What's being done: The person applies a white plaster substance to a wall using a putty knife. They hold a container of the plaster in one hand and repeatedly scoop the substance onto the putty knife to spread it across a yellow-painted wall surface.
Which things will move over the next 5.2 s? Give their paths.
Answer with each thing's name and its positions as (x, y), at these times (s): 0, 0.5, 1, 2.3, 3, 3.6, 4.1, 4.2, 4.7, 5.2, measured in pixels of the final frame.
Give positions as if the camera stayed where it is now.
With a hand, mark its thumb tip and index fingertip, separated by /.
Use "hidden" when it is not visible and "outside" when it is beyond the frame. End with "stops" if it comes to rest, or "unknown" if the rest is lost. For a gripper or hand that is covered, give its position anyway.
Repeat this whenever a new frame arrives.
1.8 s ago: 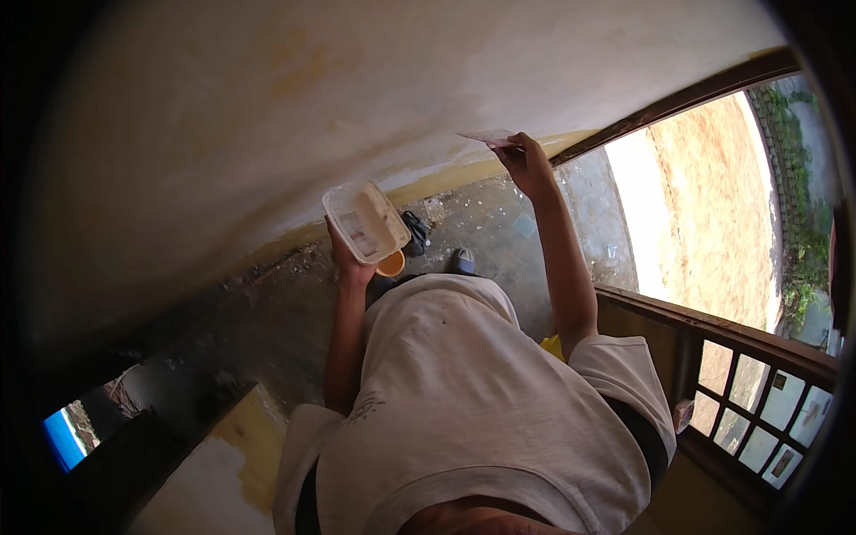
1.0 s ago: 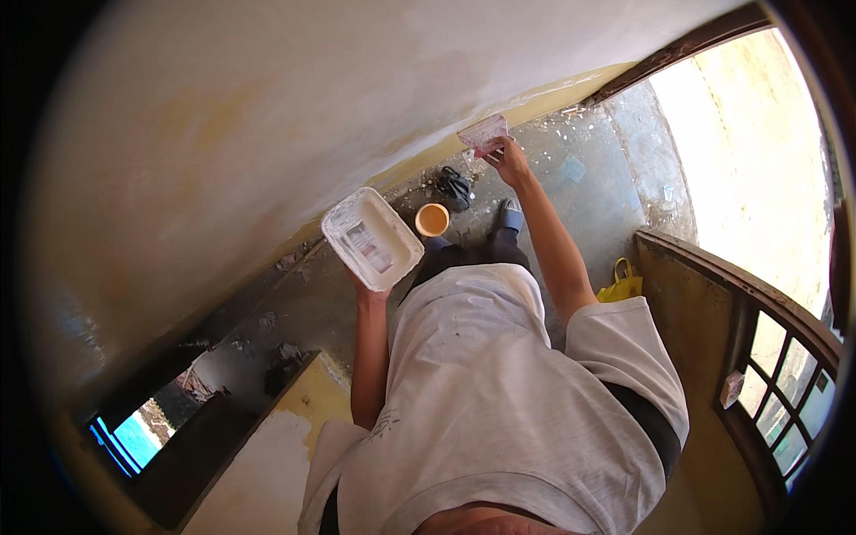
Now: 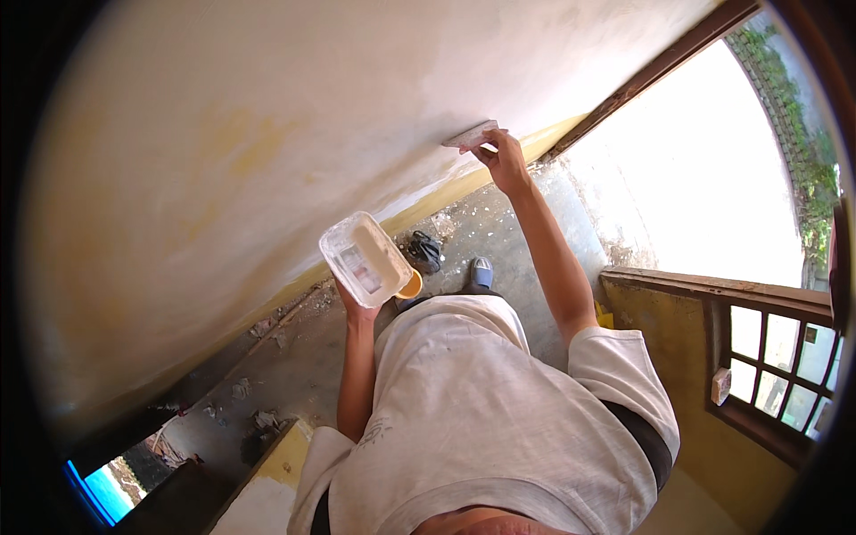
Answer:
white plastic plaster container: (365, 259) (380, 243) (405, 237) (366, 265) (369, 260) (372, 256) (371, 257) (371, 257) (362, 261) hidden
reddish wide putty knife: (472, 135) (454, 186) (408, 238) (502, 145) (448, 170) (439, 168) (485, 161) (484, 160) (442, 190) (522, 114)
left hand: (339, 260)/(359, 245) (336, 245)/(369, 223) (357, 232)/(401, 214) (335, 267)/(355, 247) (336, 255)/(360, 236) (333, 256)/(358, 236) (336, 260)/(360, 240) (339, 258)/(362, 239) (332, 263)/(351, 243) unknown
right hand: (490, 132)/(481, 131) (485, 184)/(481, 185) (425, 222)/(430, 218) (516, 150)/(510, 147) (474, 161)/(466, 163) (462, 160)/(455, 163) (503, 158)/(493, 159) (489, 153)/(483, 154) (458, 186)/(450, 187) (545, 122)/(528, 118)

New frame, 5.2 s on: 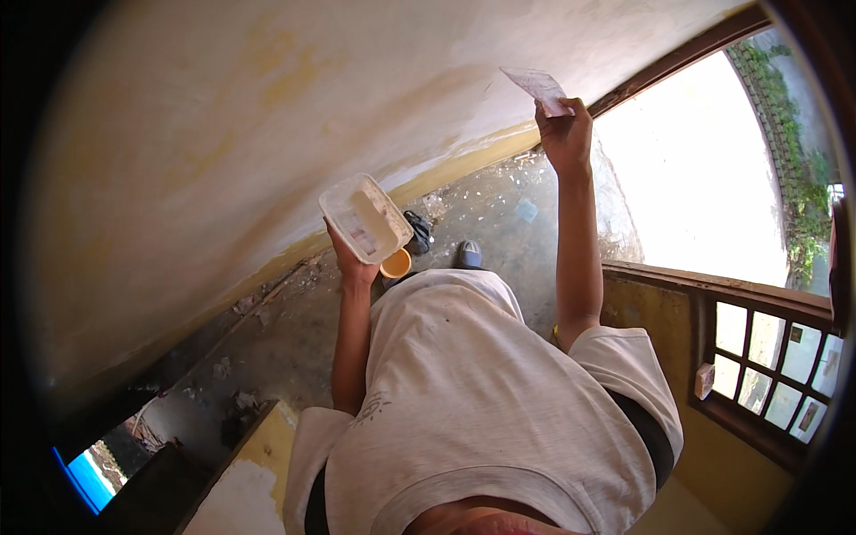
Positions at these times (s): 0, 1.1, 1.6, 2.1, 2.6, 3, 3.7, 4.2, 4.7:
white plastic plaster container: hidden (374, 212) (369, 226) (372, 219) (375, 223) (367, 222) (328, 252) (389, 216) (413, 214)
reddish wide putty knife: (538, 90) (529, 40) (466, 170) (517, 150) (473, 136) (541, 108) (516, 113) (467, 193) (430, 206)
right hand: (558, 99)/(542, 94) (564, 53)/(543, 47) (484, 176)/(476, 177) (522, 155)/(517, 155) (478, 150)/(485, 134) (521, 120)/(534, 112) (501, 125)/(519, 115) (472, 203)/(478, 204) (449, 210)/(454, 205)

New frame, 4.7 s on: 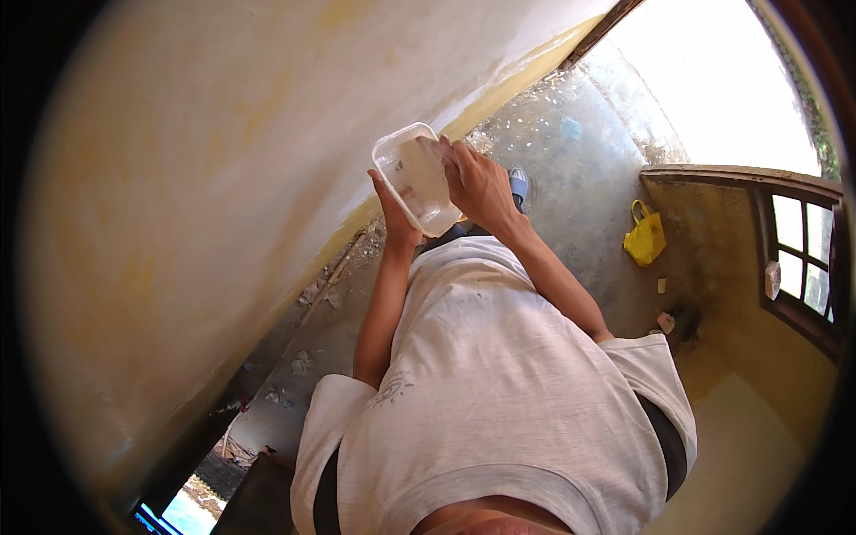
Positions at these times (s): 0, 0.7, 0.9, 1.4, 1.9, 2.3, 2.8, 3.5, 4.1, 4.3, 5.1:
white plastic plaster container: (417, 178) (430, 159) (440, 142) (437, 147) (423, 154) (417, 159) (416, 162) (423, 160) (421, 162) (418, 163) (422, 158)
reddish wide putty knife: (428, 167) (493, 150) (502, 126) (480, 1) outside (563, 11) (541, 37) outside outside (440, 39) (464, 130)
left hand: (371, 170)/(410, 152) (420, 162)/(428, 139) (430, 146)/(432, 126) (415, 149)/(416, 124) (391, 154)/(409, 136) (387, 157)/(407, 142) (385, 158)/(407, 144) (396, 159)/(411, 142) (387, 158)/(410, 143) (389, 160)/(408, 143) (382, 149)/(413, 130)
right hand: (449, 165)/(453, 157) (508, 147)/(505, 141) (523, 134)/(517, 126) (476, 29)/(483, 7) outside (552, 24)/(557, 17) (542, 51)/(538, 47) outside (536, 5)/outside (459, 63)/(462, 35) (480, 123)/(490, 129)

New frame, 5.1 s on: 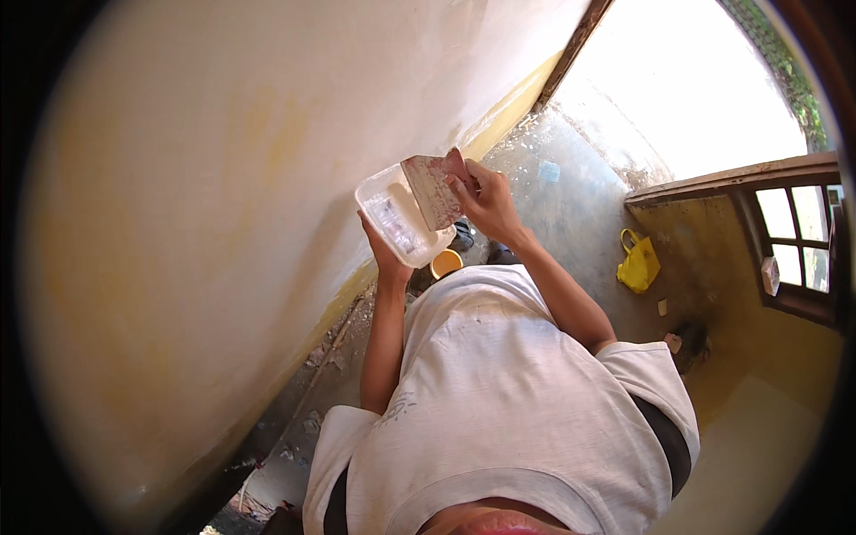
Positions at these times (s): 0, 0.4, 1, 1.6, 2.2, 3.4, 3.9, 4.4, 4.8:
white plastic plaster container: (401, 218) (410, 209) (417, 191) (409, 202) (404, 207) (398, 219) (398, 221) stops
reddish wide putty knife: (436, 187) (426, 197) (472, 152) (460, 65) (412, 80) (485, 62) (490, 77) (400, 111) (420, 31)
left hand: (363, 212)/(391, 192) (365, 204)/(406, 186) (455, 215)/(420, 176) (376, 204)/(399, 186) (374, 205)/(395, 189) (373, 221)/(390, 203) (374, 223)/(389, 206) (374, 220)/(388, 202) (374, 217)/(395, 201)
right hand: (450, 179)/(461, 183) (441, 186)/(452, 189) (492, 155)/(488, 153) (469, 79)/(471, 66) (436, 96)/(438, 69) (476, 81)/(477, 74) (491, 94)/(489, 86) (431, 116)/(430, 99) (413, 75)/(422, 32)

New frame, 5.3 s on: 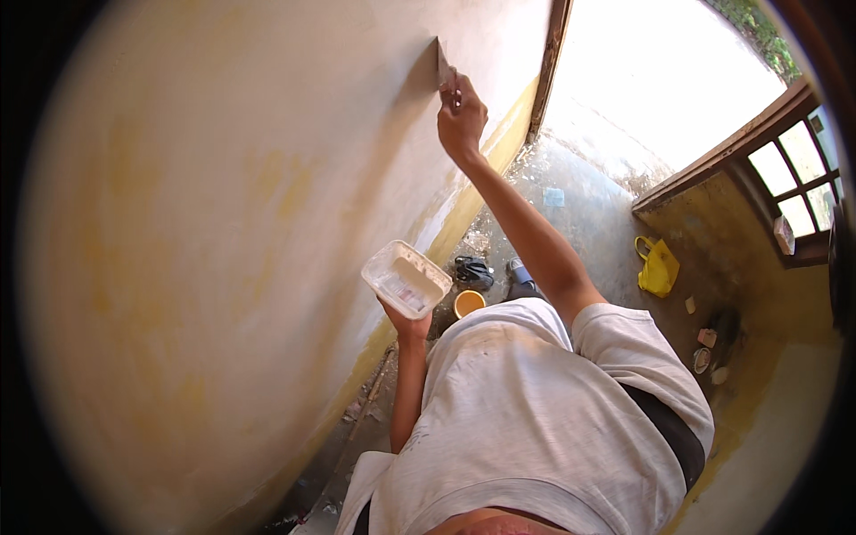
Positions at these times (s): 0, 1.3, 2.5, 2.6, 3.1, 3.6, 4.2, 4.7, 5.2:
white plastic plaster container: hidden (403, 289) (402, 285) (403, 281) (402, 284) (403, 288) (411, 272) (398, 296) (371, 355)
reddish wide putty knife: (444, 68) (350, 176) (340, 194) (423, 141) (389, 201) (393, 128) (412, 266) (389, 292) (359, 361)
right hand: (447, 93)/(449, 80) (372, 196)/(364, 176) (375, 203)/(367, 185) (434, 159)/(435, 145) (407, 222)/(400, 200) (405, 164)/(405, 139) (425, 253)/(437, 255) (393, 278)/(407, 276) (359, 346)/(360, 344)

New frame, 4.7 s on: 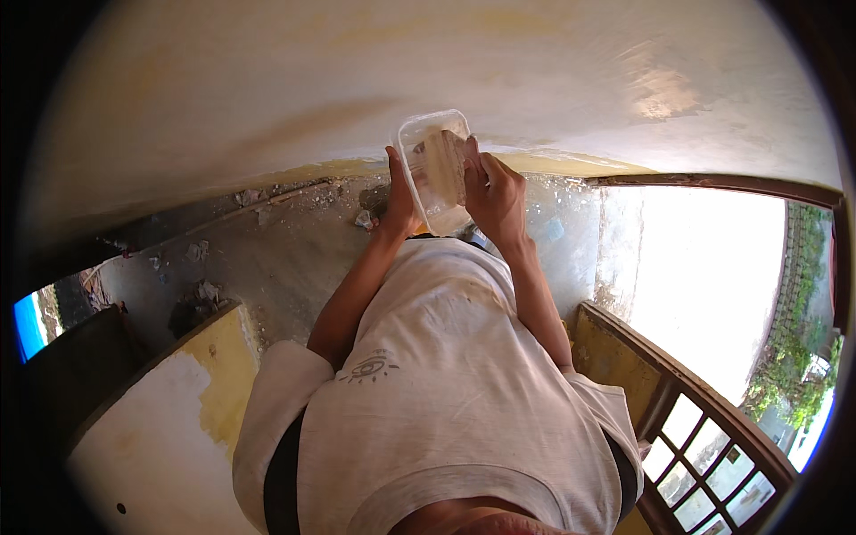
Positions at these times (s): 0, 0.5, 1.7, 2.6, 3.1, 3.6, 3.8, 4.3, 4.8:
white plastic plaster container: (436, 171) (351, 187) (312, 188) (333, 189) (346, 193) (424, 185) (455, 180) (445, 176) (447, 178)
reddish wide putty knife: (451, 166) (347, 186) (288, 203) (315, 196) (350, 193) (473, 175) (553, 165) (635, 56) (677, 125)
left hand: (386, 147)/(438, 143) (316, 185)/(352, 162) (264, 192)/(305, 164) (282, 181)/(330, 158) (300, 178)/(353, 157) (412, 173)/(450, 156) (452, 192)/(455, 155) (417, 152)/(448, 150) (424, 160)/(450, 152)
right hand: (471, 162)/(480, 174) (366, 175)/(368, 174) (301, 199)/(286, 177) (330, 192)/(334, 189) (365, 189)/(364, 173) (493, 194)/(489, 198) (555, 188)/(548, 184) (596, 61)/(650, 54) (678, 139)/(671, 132)

